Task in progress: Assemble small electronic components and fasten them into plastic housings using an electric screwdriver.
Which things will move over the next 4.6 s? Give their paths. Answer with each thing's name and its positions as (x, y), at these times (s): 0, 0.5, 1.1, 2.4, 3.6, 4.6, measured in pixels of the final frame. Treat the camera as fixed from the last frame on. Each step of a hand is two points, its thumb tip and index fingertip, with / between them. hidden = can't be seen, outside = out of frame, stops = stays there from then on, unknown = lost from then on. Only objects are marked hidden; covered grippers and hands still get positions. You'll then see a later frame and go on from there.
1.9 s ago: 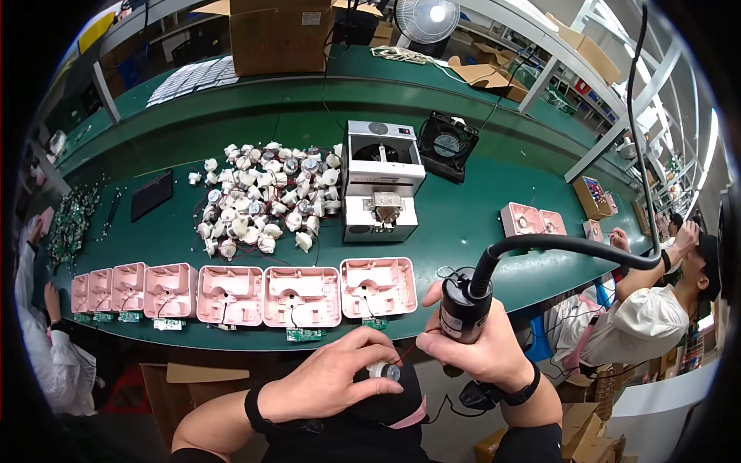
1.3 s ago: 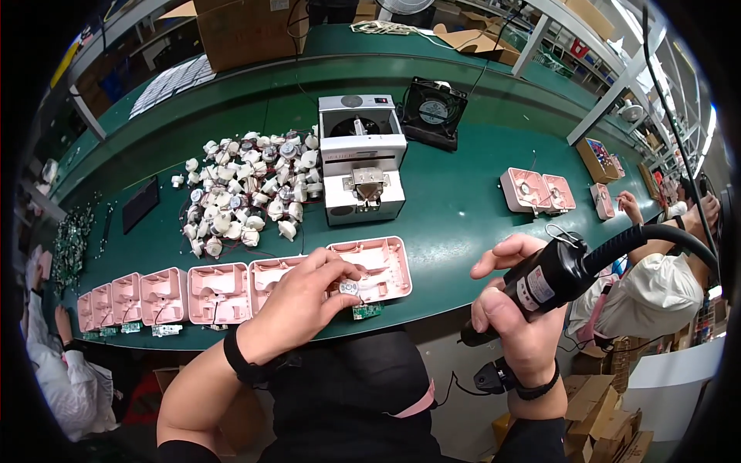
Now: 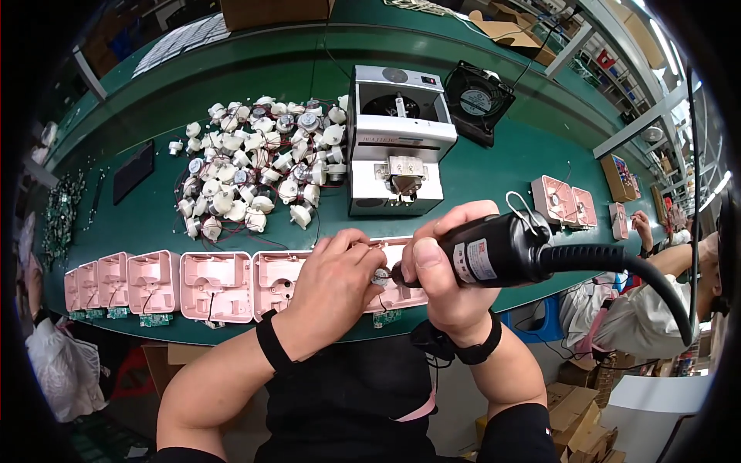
black electric screwdriver: (477, 255) (493, 279) (519, 308) (550, 402) (482, 282) (550, 174)
left hand: (376, 290)/(380, 264) (373, 294)/(380, 264) (366, 372)/(361, 342) (373, 330)/(388, 341) (382, 327)/(383, 288) (362, 326)/(369, 258)
right hand: (417, 247)/(444, 220) (443, 273)/(466, 242) (519, 309)/(521, 266) (596, 461)/(609, 384) (443, 279)/(470, 240) (525, 144)/(532, 125)

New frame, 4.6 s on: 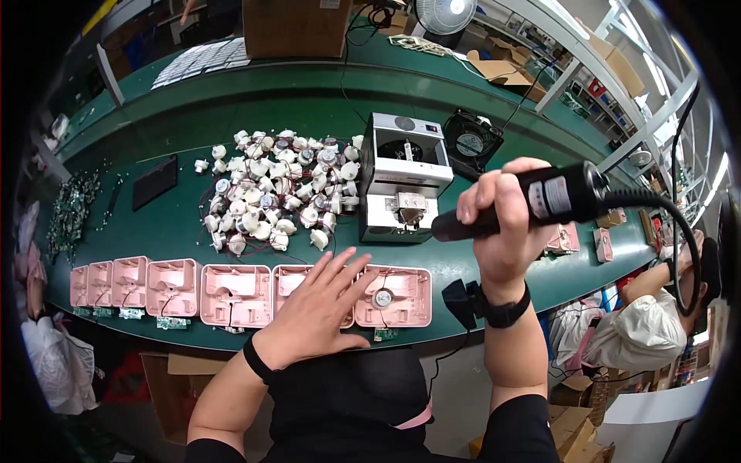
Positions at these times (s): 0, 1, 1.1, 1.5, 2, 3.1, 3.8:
black electric screwdriver: (521, 204) (498, 245) (479, 273) (461, 281) (448, 285) (494, 204) (567, 313)
pink plastic housing: (310, 296) (328, 299) (325, 300) (325, 300) (325, 300) (337, 299) (391, 288)
pink plastic housing: (236, 295) (236, 295) (236, 295) (236, 295) (236, 295) (255, 296) (312, 288)
left hand: (369, 335)/(378, 275) (396, 327)/(384, 259) (396, 326)/(383, 257) (394, 325)/(387, 260) (397, 324)/(387, 257) (307, 339)/(307, 268) (352, 308)/(345, 252)
right hand: (502, 183)/(509, 169) (484, 219)/(484, 204) (463, 258)/(469, 232) (418, 282)/(438, 251) (407, 286)/(427, 258) (483, 174)/(479, 168) (608, 319)/(595, 278)

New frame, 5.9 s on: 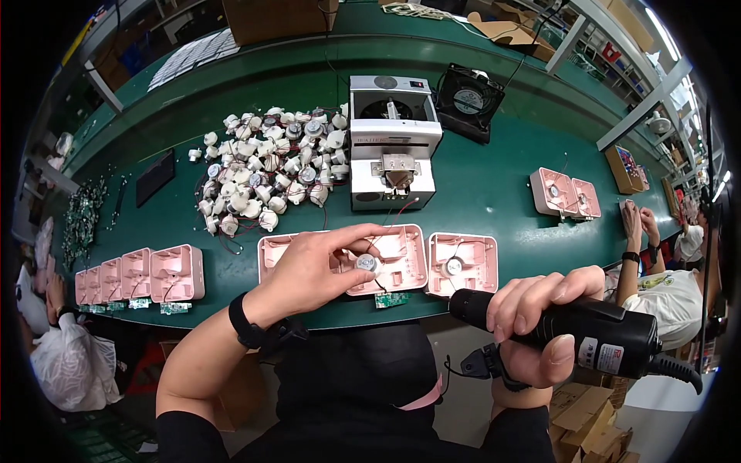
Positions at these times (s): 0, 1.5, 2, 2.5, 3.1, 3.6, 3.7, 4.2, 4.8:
black electric screwdriver: hidden (469, 226) (453, 118) (463, 128) (398, 231) (379, 230) (403, 219) (458, 107) (512, 259)
pink plastic housing: (296, 264) (296, 264) (296, 264) (296, 264) (296, 264) (296, 264) (296, 264) (311, 273) (311, 276)
left hand: (368, 279)/(383, 233) (374, 267)/(390, 231) (373, 291)/(362, 221) (372, 297)/(352, 225) (375, 292)/(353, 226) (374, 290)/(351, 224) (368, 290)/(343, 224) (286, 276)/(263, 244) (225, 213)/(220, 200)

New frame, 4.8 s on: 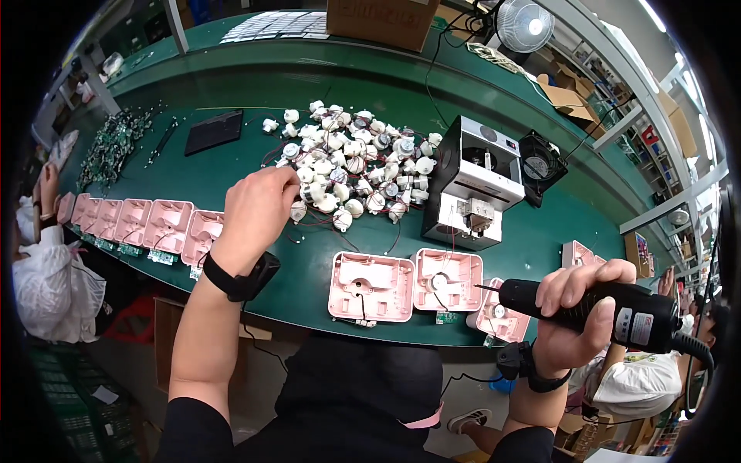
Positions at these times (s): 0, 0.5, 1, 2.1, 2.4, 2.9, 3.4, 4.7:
black electric screwdriver: (585, 310) (586, 328) (581, 343) (452, 279) (432, 281) (439, 249) (497, 271) (392, 272)
small white motor with wires: hidden (316, 175) (344, 260) (365, 283) (369, 285) (359, 285) stops
left hand: (297, 197)/(295, 182) (314, 187)/(308, 173) (335, 266)/(348, 234) (365, 298)/(371, 270) (364, 301)/(371, 271) (354, 338)/(355, 301) (354, 340)/(354, 291) (359, 295)/(350, 245)
right hand: (609, 301)/(603, 266) (595, 339)/(598, 292) (591, 360)/(594, 303) (406, 279)/(430, 240) (359, 279)/(388, 246) (381, 249)/(401, 218) (439, 258)/(458, 222) (354, 281)/(399, 223)

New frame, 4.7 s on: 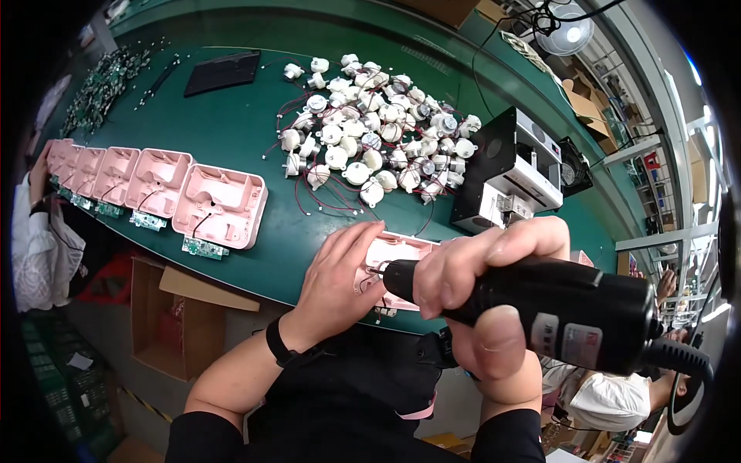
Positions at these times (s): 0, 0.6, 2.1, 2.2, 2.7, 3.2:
black electric screwdriver: (521, 303) (465, 265) (306, 249) (310, 247) (329, 246) (335, 247)
pink plastic housing: hidden hidden (524, 312) (525, 307) (533, 291) (567, 269)
pink plastic housing: (458, 272) (458, 272) (458, 272) (458, 272) (464, 275) (517, 265)
small white motor with wires: hidden hidden (515, 310) (518, 304) (522, 290) (559, 270)
small white motor with wires: (470, 275) (470, 275) (470, 275) (470, 275) (480, 278) (532, 268)
left hand: (380, 280)/(380, 224) (381, 285)/(381, 223) (343, 306)/(336, 265) (348, 306)/(338, 262) (359, 302)/(350, 262) (363, 297)/(350, 273)
right hand: (501, 321)/(510, 236) (381, 271)/(430, 221) (498, 314)/(505, 309) (501, 310)/(508, 303) (504, 297)/(509, 301) (547, 277)/(548, 286)

